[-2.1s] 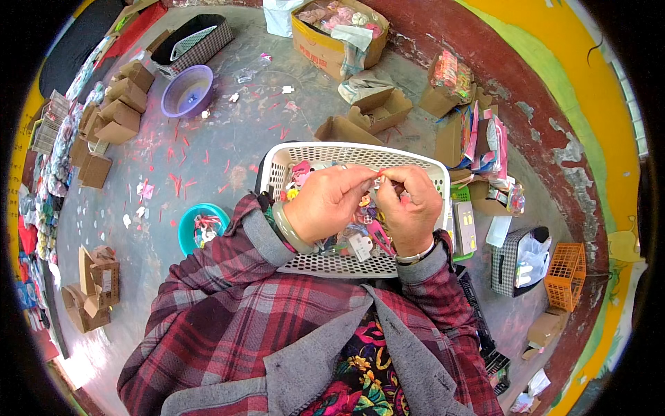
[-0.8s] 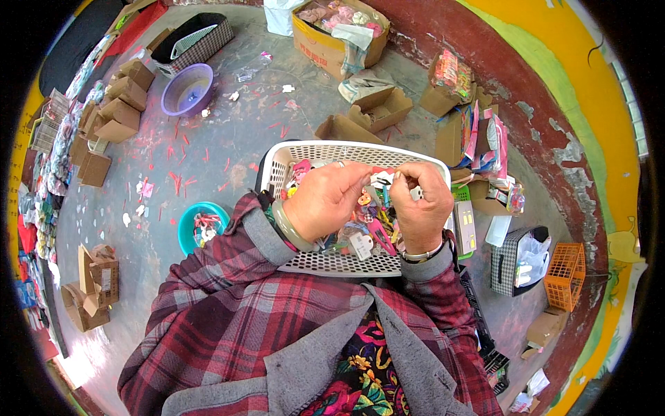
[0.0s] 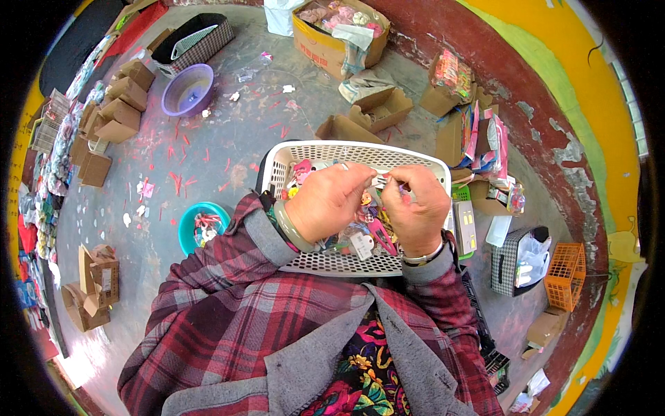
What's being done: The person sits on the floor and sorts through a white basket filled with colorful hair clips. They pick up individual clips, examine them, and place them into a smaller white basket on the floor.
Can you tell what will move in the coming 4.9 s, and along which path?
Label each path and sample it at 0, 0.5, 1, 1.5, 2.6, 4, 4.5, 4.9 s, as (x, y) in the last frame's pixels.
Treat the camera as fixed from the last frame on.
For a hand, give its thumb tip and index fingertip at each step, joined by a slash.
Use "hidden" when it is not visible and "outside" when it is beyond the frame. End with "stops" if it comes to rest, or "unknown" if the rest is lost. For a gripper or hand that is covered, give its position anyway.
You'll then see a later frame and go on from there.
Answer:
pink hair clip in clear bag: (370, 189) (371, 175) (392, 177) (388, 181) (373, 192) (370, 201) (369, 201) (368, 195)
thin red peel-off strip: (380, 175) (464, 148) hidden hidden hidden hidden hidden hidden
left hand: (361, 185)/(373, 175) (347, 163)/(359, 159) (349, 165)/(363, 162) (347, 167)/(360, 165) (358, 167)/(370, 167) stops
right hand: (392, 182)/(395, 176) (476, 147)/(472, 147) (455, 161)/(455, 148) (458, 161)/(456, 148) (380, 175)/(377, 162) (393, 185)/(379, 174) (392, 185)/(377, 177) (386, 170)/(381, 169)

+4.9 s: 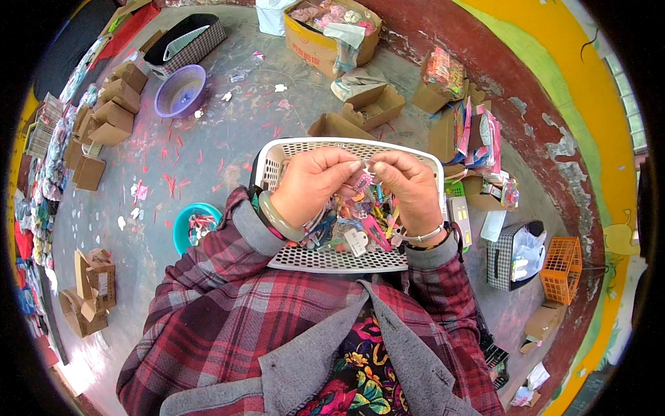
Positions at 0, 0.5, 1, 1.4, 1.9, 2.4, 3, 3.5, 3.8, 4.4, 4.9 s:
large white perforated basket: (350, 207) (350, 207) (350, 207) (350, 207) (313, 193) (279, 195) (284, 192) (305, 192) (327, 188) (355, 203) (355, 203)
pink hair clip in clear bag: (361, 187) (365, 190) (368, 192) (445, 176) (452, 160) (395, 132) (429, 168) (429, 168) (429, 168) hidden hidden
small open cardboard box: (339, 128) (339, 128) (339, 128) (339, 128) (339, 128) (339, 128) (346, 145) (405, 168) (418, 184) hidden hidden
left hand: (352, 166)/(360, 164) (355, 168)/(363, 171) (360, 179)/(364, 184) (332, 157)/(343, 143) (258, 148)/(264, 130) (195, 161)/(199, 147) (204, 159)/(211, 145) (233, 150)/(241, 135) (274, 142)/(287, 128) (337, 152)/(351, 133) (358, 195)/(374, 187)
right hand: (379, 166)/(374, 165) (381, 169)/(378, 174) (376, 176)/(377, 178) (467, 163)/(461, 162) (461, 173)/(458, 171) (394, 141)/(393, 138) (364, 174)/(362, 169) (397, 200)/(398, 202) (403, 212)/(402, 213) (445, 212)/(445, 209) (474, 274)/(474, 271)

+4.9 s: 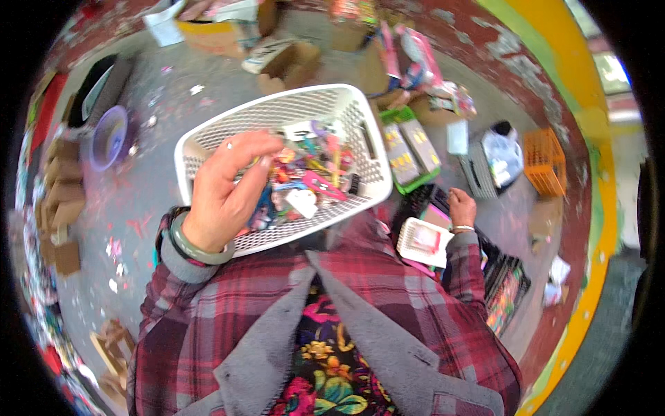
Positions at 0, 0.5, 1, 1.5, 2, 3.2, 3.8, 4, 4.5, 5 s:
clear plastic bag with red strip: hidden hidden hidden (429, 240) (428, 239) (473, 191) (248, 129) (233, 150) (268, 151) (270, 158)
left hand: (264, 163)/(277, 147) (273, 171)/(286, 163) stops
right hand: (452, 193)/(451, 190) (436, 253)/(436, 253) (406, 238)/(423, 238) (415, 236)/(418, 242) (416, 239)/(417, 241) (470, 193)/(467, 193) (310, 165)/(292, 136) (276, 186)/(258, 160) (267, 124)/(266, 126) (268, 134)/(271, 141)

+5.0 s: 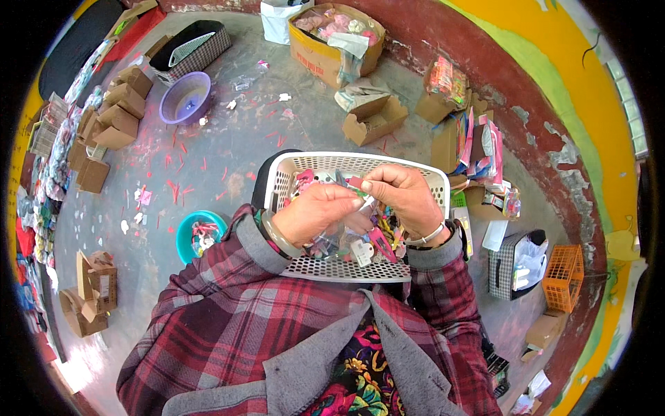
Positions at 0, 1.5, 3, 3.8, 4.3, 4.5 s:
clear plastic bag with red strip: (357, 204) (360, 195) (362, 201) (360, 193) (359, 187) (365, 177)
left hand: (357, 202)/(367, 211) (352, 202)/(355, 195) (353, 199)/(369, 196) (352, 197)/(361, 195) (342, 192)/(357, 174) (353, 201)/(363, 173)
right hand: (367, 184)/(364, 190) (377, 192)/(372, 185) (368, 197)/(372, 194) (375, 186)/(373, 188) (382, 178)/(370, 179) (388, 175)/(380, 173)

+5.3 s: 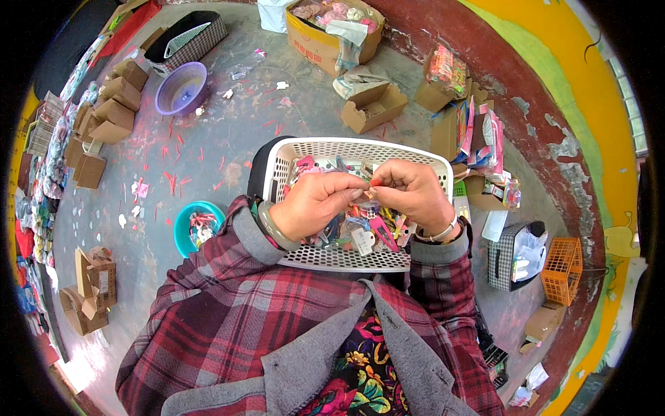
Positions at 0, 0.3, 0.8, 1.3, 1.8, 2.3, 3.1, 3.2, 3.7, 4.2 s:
left hand: (357, 194)/(369, 192) (356, 196)/(371, 190) (358, 197)/(367, 176) (354, 200)/(362, 163) (357, 200)/(366, 162) (362, 205)/(366, 172) (357, 199)/(369, 192) (358, 200)/(370, 191) (366, 204)/(369, 196) (353, 189)/(362, 184)

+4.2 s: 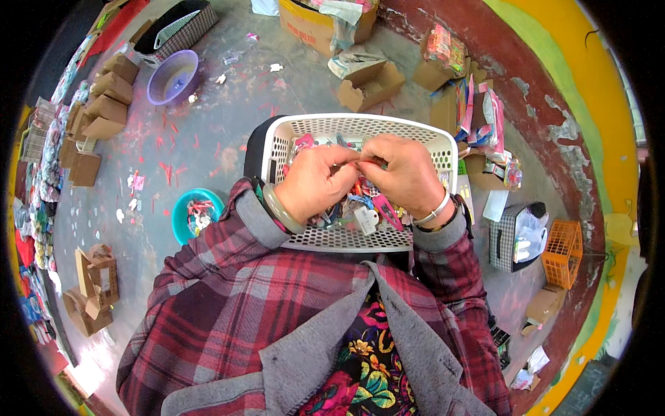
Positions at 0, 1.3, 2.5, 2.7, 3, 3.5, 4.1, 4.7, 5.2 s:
clear plastic bag with red strip: (359, 163) (306, 97) (307, 98) (304, 99) (305, 99) (313, 100) (347, 131) (354, 135) (351, 150)
light blue hair clip: hidden hidden hidden (320, 189) (347, 153) (364, 147) (390, 115) (376, 135) (369, 150)
left hand: (353, 166)/(362, 161) (296, 100)/(316, 93) (295, 102)/(315, 95) (294, 103)/(313, 96) (298, 104)/(316, 96) (304, 105)/(322, 97) (339, 130)/(357, 130) (345, 141)/(362, 137) (351, 149)/(360, 155)
right hand: (365, 164)/(371, 161) (317, 180)/(315, 173) (326, 204)/(323, 196) (338, 190)/(337, 185) (357, 163)/(360, 155) (375, 151)/(367, 144) (404, 128)/(392, 118) (401, 134)/(400, 124) (385, 138)/(387, 126)

